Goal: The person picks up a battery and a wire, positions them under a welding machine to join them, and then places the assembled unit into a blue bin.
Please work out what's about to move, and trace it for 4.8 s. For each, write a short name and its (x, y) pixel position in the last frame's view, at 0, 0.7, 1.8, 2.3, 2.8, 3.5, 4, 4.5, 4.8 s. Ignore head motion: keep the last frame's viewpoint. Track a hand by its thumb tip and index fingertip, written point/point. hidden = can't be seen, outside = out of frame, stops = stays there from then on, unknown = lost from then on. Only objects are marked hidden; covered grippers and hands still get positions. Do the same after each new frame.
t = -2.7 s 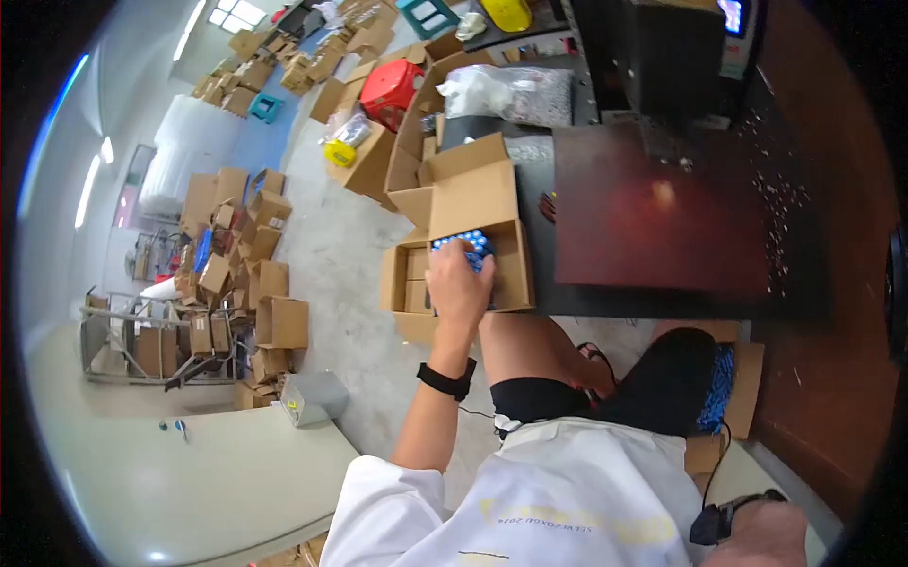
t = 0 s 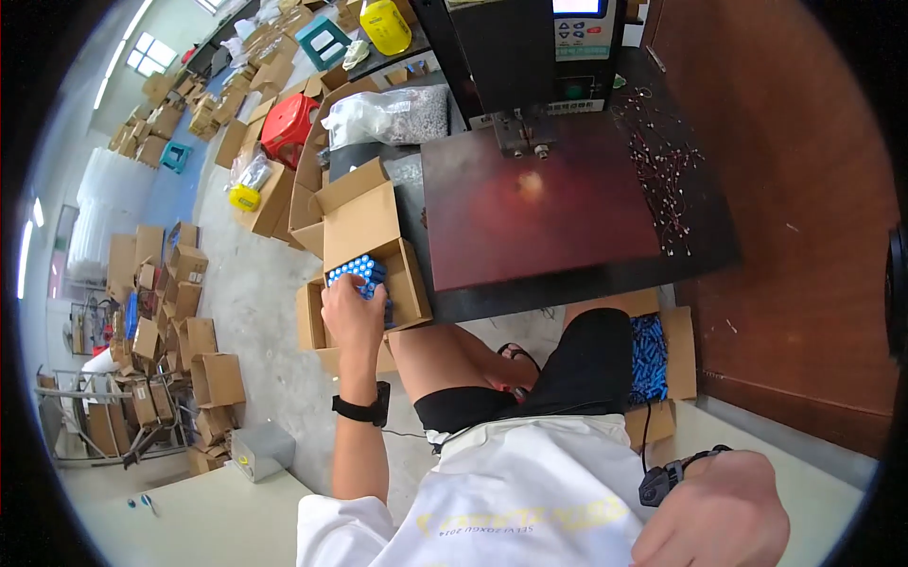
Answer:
blue cylindrical battery: hidden hidden hidden hidden hidden hidden (394, 259) (443, 250) (453, 244)
short red wire with metal tab: hidden hidden hidden hidden hidden hidden (697, 210) (693, 203) (715, 196)
short red wire with metal tab: hidden hidden hidden hidden hidden hidden hidden (699, 199) (727, 191)
left hand: (374, 288)/(355, 287) (370, 291)/(353, 289) (368, 295)/(353, 291) (368, 295)/(353, 291) (370, 296)/(355, 293) (381, 294)/(373, 289) (388, 270)/(375, 268) (436, 263)/(435, 238) (450, 258)/(447, 241)
right hand: outside (708, 242)/(707, 235) (705, 223)/(707, 222) (690, 235)/(693, 239) (654, 245)/(661, 245) (689, 233)/(689, 225) (704, 224)/(702, 214) (703, 216)/(704, 208) (725, 214)/(724, 201)

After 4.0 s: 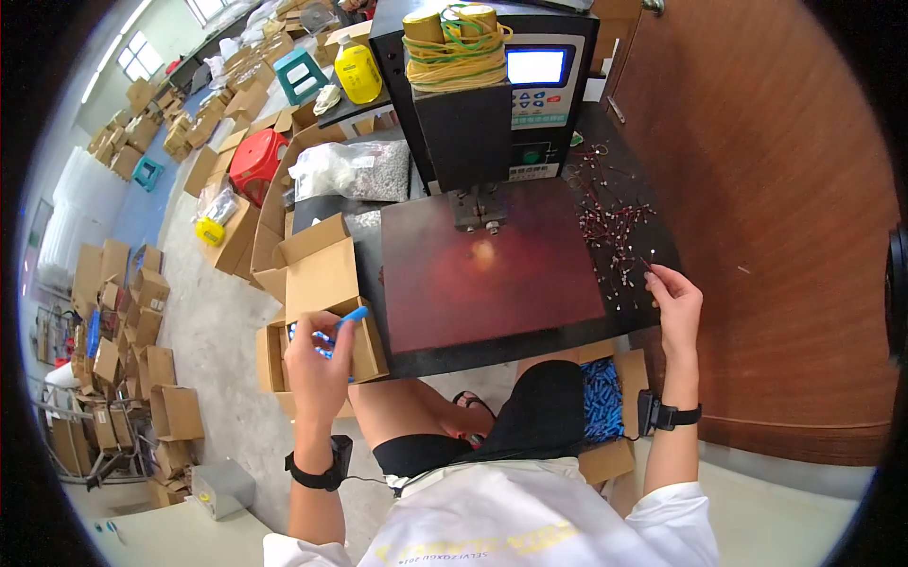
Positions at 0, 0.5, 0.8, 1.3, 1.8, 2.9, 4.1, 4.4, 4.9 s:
blue cylindrical battery: (353, 316) (399, 311) (409, 306) (470, 258) (483, 241) (488, 248) (453, 246) (463, 246) (481, 241)
short red wire with metal tab: (645, 264) (642, 257) (663, 252) (567, 254) (552, 241) (561, 246) (545, 262) (543, 258) (518, 238)
short red wire with metal tab: hidden (648, 253) (674, 247) (579, 247) (564, 235) (585, 237) hidden hidden (516, 247)
left hand: (348, 326)/(336, 324) (393, 323)/(393, 299) (406, 319)/(404, 303) (466, 270)/(456, 257) (485, 252)/(468, 243) (489, 265)/(475, 254) (462, 248)/(455, 243) (472, 250)/(462, 241) (485, 255)/(474, 245)
right hand: (652, 277)/(651, 267) (652, 269)/(653, 261) (672, 269)/(671, 256) (587, 268)/(584, 255) (572, 253)/(569, 243) (577, 254)/(580, 243) (569, 271)/(575, 256) (563, 266)/(569, 252) (532, 255)/(537, 252)

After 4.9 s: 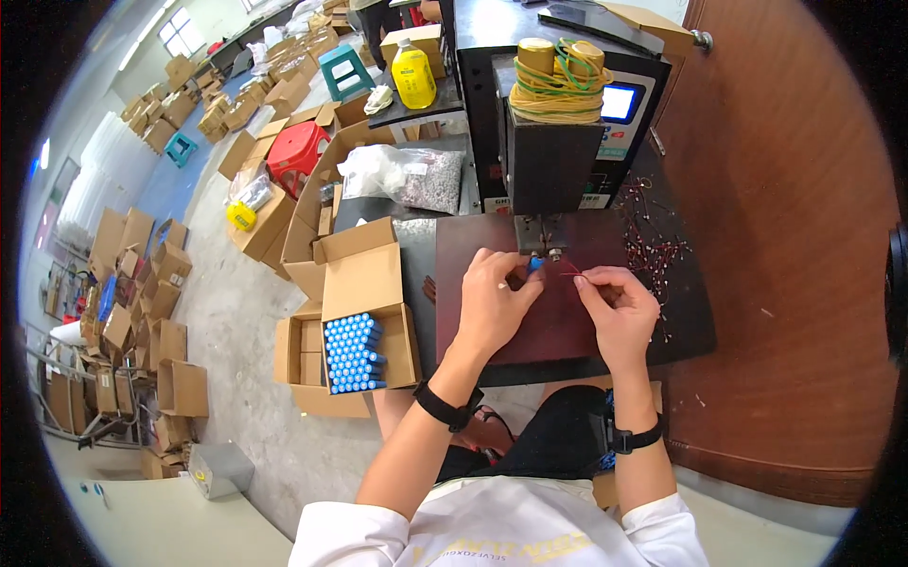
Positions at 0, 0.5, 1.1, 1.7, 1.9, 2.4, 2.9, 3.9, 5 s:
blue cylindrical battery: hidden hidden hidden hidden (377, 353) (452, 311) (518, 269) (533, 267) (535, 262)
short red wire with metal tab: (569, 274) (564, 276) (646, 346) (695, 393) (678, 359) (601, 291) (596, 284) (593, 284) (554, 266)
left hand: (537, 278)/(527, 266) (540, 278)/(529, 268) (541, 283)/(534, 269) (383, 350)/(375, 338) (380, 364)/(373, 351) (446, 321)/(435, 309) (522, 285)/(511, 268) (535, 276)/(516, 263) (537, 274)/(527, 266)
right hand: (583, 282)/(588, 280) (579, 282)/(585, 278) (594, 294)/(602, 288) (695, 399)/(699, 393) (685, 369)/(685, 362) (611, 300)/(614, 302) (606, 296)/(607, 297) (604, 294)/(604, 299) (563, 271)/(564, 279)

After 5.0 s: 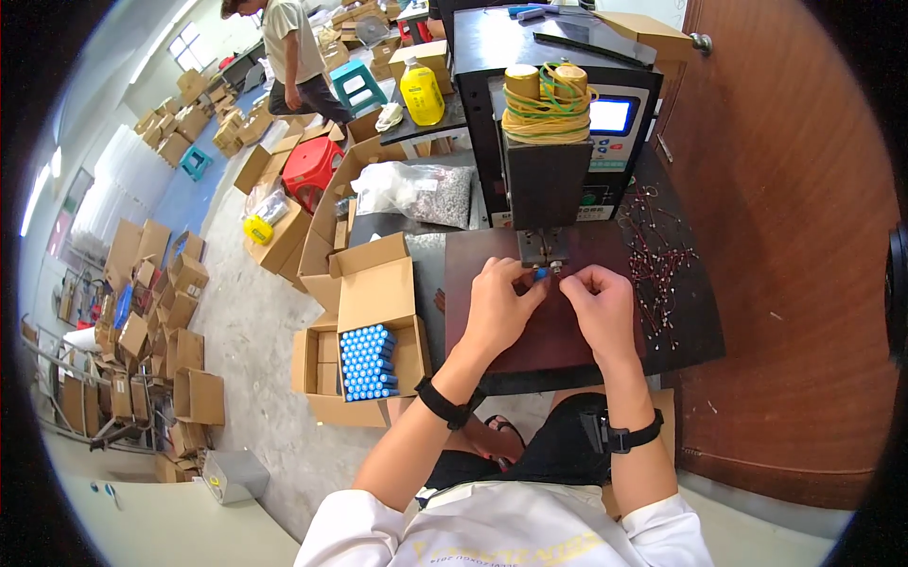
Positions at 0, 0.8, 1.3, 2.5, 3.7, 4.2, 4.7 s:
blue cylindrical battery: (541, 274) (541, 272) (662, 407) hidden hidden hidden hidden
short red wire with metal tab: (559, 276) (554, 277) (672, 412) hidden hidden hidden hidden
short red wire with metal tab: hidden hidden hidden hidden (692, 283) (682, 298) (686, 273)
left hand: (543, 285)/(533, 277) (542, 287)/(534, 276) (432, 352)/(431, 337) (372, 389)/(366, 380) (385, 378)/(375, 367) (388, 379)/(382, 373) (385, 361)/(375, 364)
right hand: (567, 281)/(569, 289) (563, 284)/(564, 292) (674, 411)/(678, 415) (662, 321)/(665, 316) (698, 294)/(700, 296) (691, 299)/(690, 300) (702, 277)/(701, 279)

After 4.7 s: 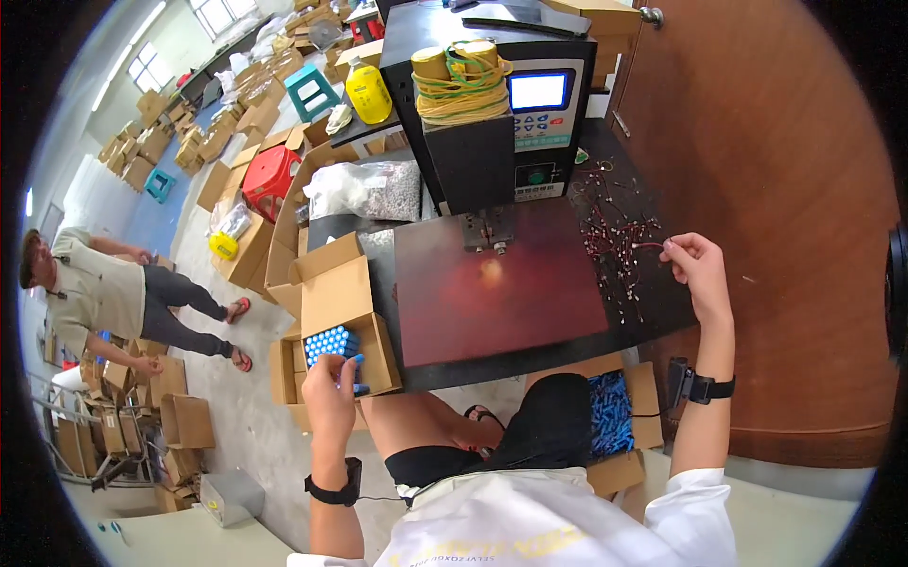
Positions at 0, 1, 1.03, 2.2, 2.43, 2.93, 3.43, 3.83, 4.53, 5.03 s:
blue cylindrical battery: (353, 361) (478, 283) (483, 281) (497, 260) (497, 261) (498, 260) (491, 266) (498, 260) (500, 258) (633, 369)
short red wire with metal tab: (648, 245) (549, 317) (546, 317) (537, 316) (537, 314) (539, 307) (526, 276) (515, 265) (516, 264) (651, 364)
short red wire with metal tab: hidden hidden hidden (543, 337) (542, 334) (549, 326) (539, 276) (531, 256) (530, 256) (670, 351)
left hand: (352, 361)/(343, 364) (479, 298)/(464, 283) (484, 293)/(470, 279) (499, 273)/(484, 268) (500, 272)/(481, 267) (500, 270)/(483, 261) (500, 270)/(484, 267) (502, 267)/(492, 266) (505, 268)/(494, 267) (421, 326)/(417, 314)
right hand: (665, 248)/(665, 250) (570, 336)/(576, 333) (566, 336)/(572, 334) (560, 328)/(561, 325) (556, 325)/(559, 323) (559, 319)/(563, 319) (544, 291)/(550, 287) (533, 275)/(536, 270) (532, 274)/(534, 269) (664, 362)/(666, 360)

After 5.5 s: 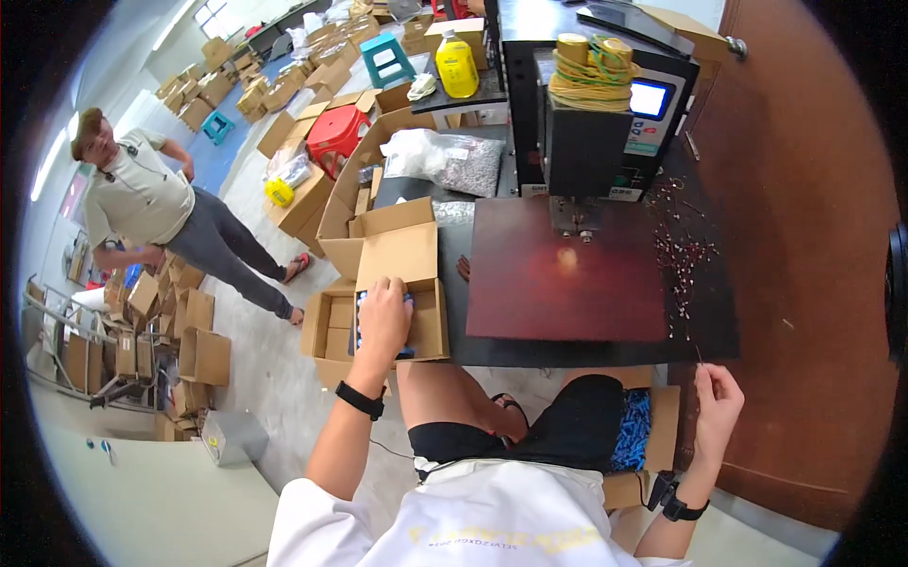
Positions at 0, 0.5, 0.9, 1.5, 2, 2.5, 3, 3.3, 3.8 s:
blue cylindrical battery: hidden (487, 266) (557, 251) (568, 250) (570, 248) (559, 255) (570, 250) (570, 251) (636, 326)
short red wire with metal tab: (698, 354) (622, 289) (610, 289) (611, 291) (613, 286) (591, 256) (585, 254) (585, 254) (649, 330)
left hand: (407, 303)/(403, 293) (477, 279)/(478, 254) (559, 264)/(549, 253) (569, 261)/(555, 253) (569, 259)/(554, 253) (566, 260)/(555, 255) (571, 260)/(565, 251) (571, 260)/(561, 255) (543, 268)/(556, 259)
right hand: (700, 370)/(698, 372) (635, 307)/(637, 309) (621, 305)/(624, 308) (622, 306)/(625, 308) (626, 301)/(628, 306) (602, 272)/(604, 277) (593, 266)/(596, 270) (593, 265)/(596, 269) (658, 341)/(661, 342)

